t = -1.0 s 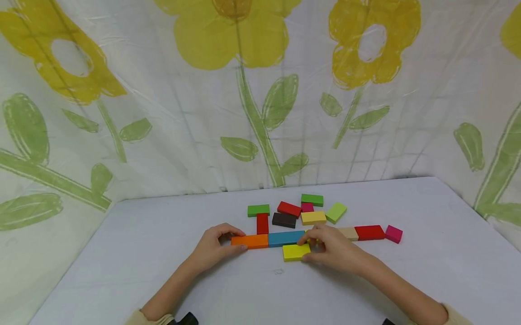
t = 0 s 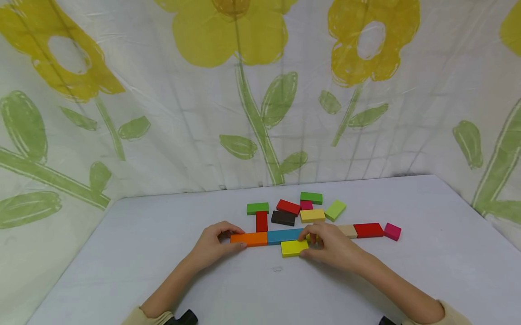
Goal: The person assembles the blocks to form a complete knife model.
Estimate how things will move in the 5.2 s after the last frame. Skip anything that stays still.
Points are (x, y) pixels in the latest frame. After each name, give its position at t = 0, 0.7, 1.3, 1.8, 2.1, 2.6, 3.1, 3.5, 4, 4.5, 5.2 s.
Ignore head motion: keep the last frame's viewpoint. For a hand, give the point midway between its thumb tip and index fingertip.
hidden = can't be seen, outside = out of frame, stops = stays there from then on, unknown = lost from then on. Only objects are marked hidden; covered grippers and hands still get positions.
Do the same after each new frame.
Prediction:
red rectangular block: (261, 222) (261, 222) (261, 222) (261, 222) (261, 222) (261, 221) (259, 214) (259, 215) (258, 215) (257, 212) (269, 211)
right hand: (295, 250) (295, 250) (289, 238) (272, 225) (261, 224) (258, 221) (253, 216) (254, 217) (250, 219) (248, 214) (259, 212)

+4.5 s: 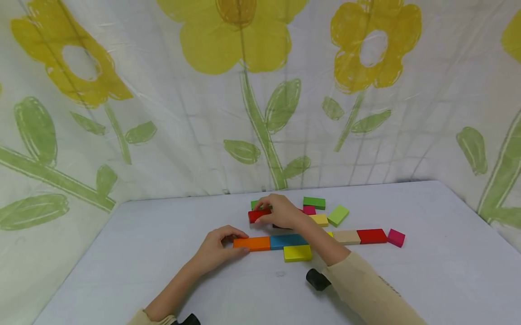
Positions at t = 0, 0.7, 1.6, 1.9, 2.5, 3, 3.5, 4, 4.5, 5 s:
red rectangular block: (260, 216) (272, 215) (292, 242) (297, 256) (299, 263) stops
right hand: (251, 218) (262, 216) (281, 244) (284, 258) (287, 266) (288, 271) (288, 271) (288, 269) (289, 269) (291, 262)

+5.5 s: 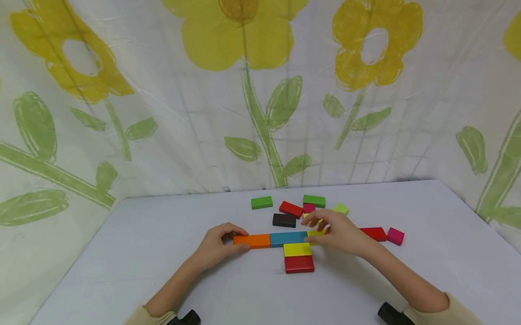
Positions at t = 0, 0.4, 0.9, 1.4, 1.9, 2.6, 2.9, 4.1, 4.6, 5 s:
green rectangular block: (314, 200) (314, 200) (314, 200) (314, 200) (314, 200) (319, 195) (319, 197) (305, 266) (302, 274) (303, 277)
right hand: (301, 234) (304, 214) (309, 198) (309, 200) (311, 201) (315, 196) (316, 199) (299, 268) (297, 276) (297, 279)

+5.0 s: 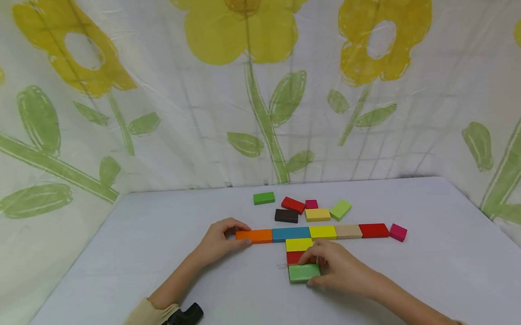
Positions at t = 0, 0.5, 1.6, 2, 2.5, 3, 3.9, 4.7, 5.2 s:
left hand: (247, 237) (248, 237) (248, 237) (257, 234) (283, 254) (290, 264) stops
right hand: (299, 274) (299, 277) (300, 274) (305, 263) (309, 238) (296, 208) (265, 193) stops

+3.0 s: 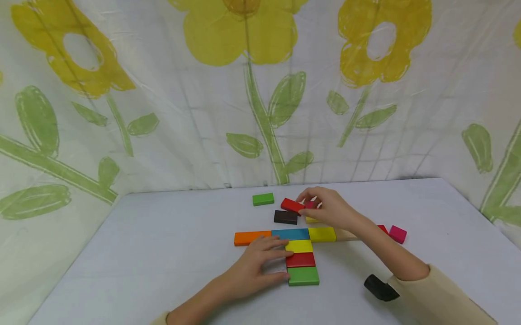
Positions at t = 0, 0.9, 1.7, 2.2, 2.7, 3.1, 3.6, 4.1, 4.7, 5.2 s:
green rectangular block: (263, 199) (263, 199) (264, 199) (266, 196) (276, 195) (287, 203) (304, 220) (318, 229) (326, 241) (326, 244)
right hand: (296, 209) (264, 195) (261, 199) (263, 196) (273, 195) (284, 204) (300, 222) (315, 230) (323, 244) (322, 246)

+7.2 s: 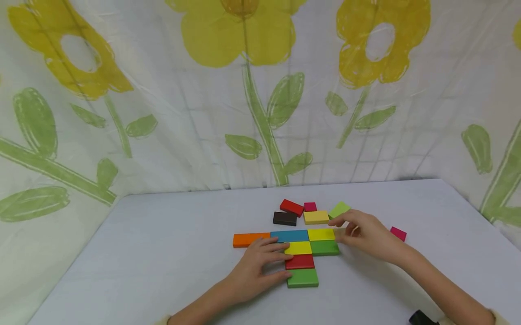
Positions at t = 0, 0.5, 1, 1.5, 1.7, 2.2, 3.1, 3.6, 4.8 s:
light lime rectangular block: (339, 210) (339, 210) (339, 210) (339, 210) (339, 210) (340, 211) (338, 209) (335, 214) (327, 253)
right hand: (328, 235) (328, 219) (316, 206) (316, 203) (323, 205) (334, 213) (334, 209) (331, 217) (324, 256)

